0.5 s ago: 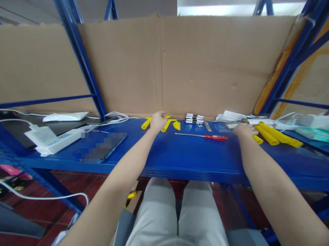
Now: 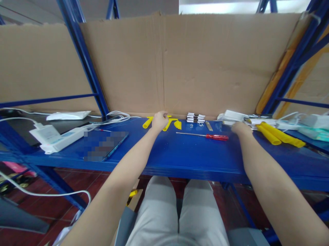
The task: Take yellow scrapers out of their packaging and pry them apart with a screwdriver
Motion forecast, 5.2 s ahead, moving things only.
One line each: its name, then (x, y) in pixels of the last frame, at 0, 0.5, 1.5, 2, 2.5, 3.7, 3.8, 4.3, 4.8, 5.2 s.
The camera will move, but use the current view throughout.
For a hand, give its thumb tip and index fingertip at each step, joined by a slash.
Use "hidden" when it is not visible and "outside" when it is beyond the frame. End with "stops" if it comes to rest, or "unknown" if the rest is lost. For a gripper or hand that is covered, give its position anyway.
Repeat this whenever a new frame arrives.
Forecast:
yellow plastic scraper: (243, 126) (228, 124) (186, 118) (178, 112) (182, 109) (184, 114) (183, 113) (183, 115) (182, 114) (168, 109)
black and white cardboard sleeve: (234, 121) (220, 118) (181, 110) (170, 103) (175, 102) (184, 108) (183, 107) (183, 108) (184, 107) (184, 112)
left hand: (164, 116)/(167, 114) (165, 116)/(168, 113) (180, 112)/(183, 113) (166, 105)/(168, 103) (165, 99)/(175, 102) (181, 109)/(185, 111) (180, 109)/(184, 110) (179, 109)/(183, 109) (178, 106)/(182, 108) (170, 99)/(178, 106)

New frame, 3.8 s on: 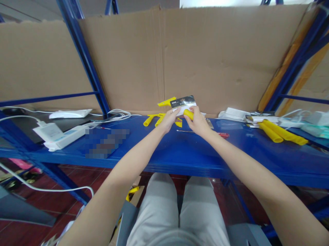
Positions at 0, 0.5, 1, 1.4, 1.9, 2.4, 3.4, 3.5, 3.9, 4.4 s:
yellow plastic scraper: (183, 111) (184, 113) (183, 112) (168, 107) (161, 106) (162, 108) (163, 107) (162, 107) (164, 108) (166, 109)
black and white cardboard sleeve: (184, 105) (184, 105) (184, 105) (184, 110) (185, 115) (201, 106) (196, 107) (195, 108) (196, 111) (197, 110)
left hand: (180, 107)/(185, 107) (180, 106)/(184, 107) (179, 104)/(182, 106) (171, 97)/(178, 104) (170, 106)/(166, 105) (168, 111)/(169, 107) (169, 112)/(170, 108) (169, 112)/(170, 108) (170, 112)/(171, 108) (171, 113)/(172, 109)
right hand: (185, 115)/(187, 108) (195, 104)/(194, 103) (192, 105)/(196, 111) (194, 103)/(195, 110) (194, 105)/(195, 104) (203, 104)/(207, 104) (200, 108)/(200, 109) (199, 109)/(199, 109) (200, 111)/(199, 111) (204, 112)/(200, 109)

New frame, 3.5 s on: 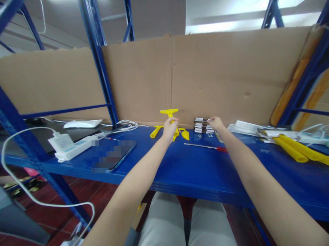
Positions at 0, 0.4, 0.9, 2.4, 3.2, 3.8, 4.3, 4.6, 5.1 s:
yellow plastic scraper: (171, 120) (172, 120) (174, 121) (189, 138) (185, 135) (172, 139) (173, 142) (174, 143) (175, 144)
red-handled screwdriver: (211, 147) (211, 147) (211, 147) (211, 147) (211, 147) (213, 148) (211, 143) (214, 139) (215, 140)
left hand: (177, 124)/(178, 121) (178, 125)/(179, 121) (179, 126)/(181, 122) (191, 141)/(193, 131) (186, 139)/(191, 127) (181, 134)/(182, 130) (181, 136)/(182, 133) (182, 137)/(183, 134) (183, 139)/(184, 137)
right hand: (207, 121)/(207, 121) (208, 123)/(206, 123) (212, 124)/(208, 121) (203, 132)/(205, 133) (203, 136)/(206, 139) (216, 150)/(219, 150) (219, 145)/(216, 145) (222, 142)/(220, 141) (222, 141)/(223, 141)

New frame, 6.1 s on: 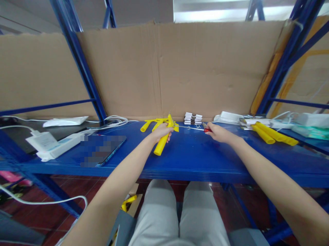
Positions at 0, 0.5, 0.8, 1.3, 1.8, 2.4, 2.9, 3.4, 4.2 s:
left hand: (172, 131)/(173, 128) (169, 126)/(171, 118) stops
right hand: (206, 131)/(207, 131) (203, 130)/(203, 129) (201, 129)/(201, 129) (201, 128)/(202, 127) (201, 128)/(201, 128) (200, 128)/(203, 131) (200, 129)/(202, 129) (199, 131)/(201, 130) (198, 132)/(198, 133)

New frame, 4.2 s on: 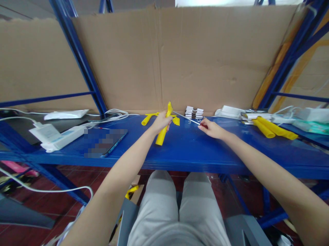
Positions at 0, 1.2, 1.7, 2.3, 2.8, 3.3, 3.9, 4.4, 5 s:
left hand: (171, 120)/(171, 117) (171, 118)/(174, 113) (170, 118)/(172, 106) stops

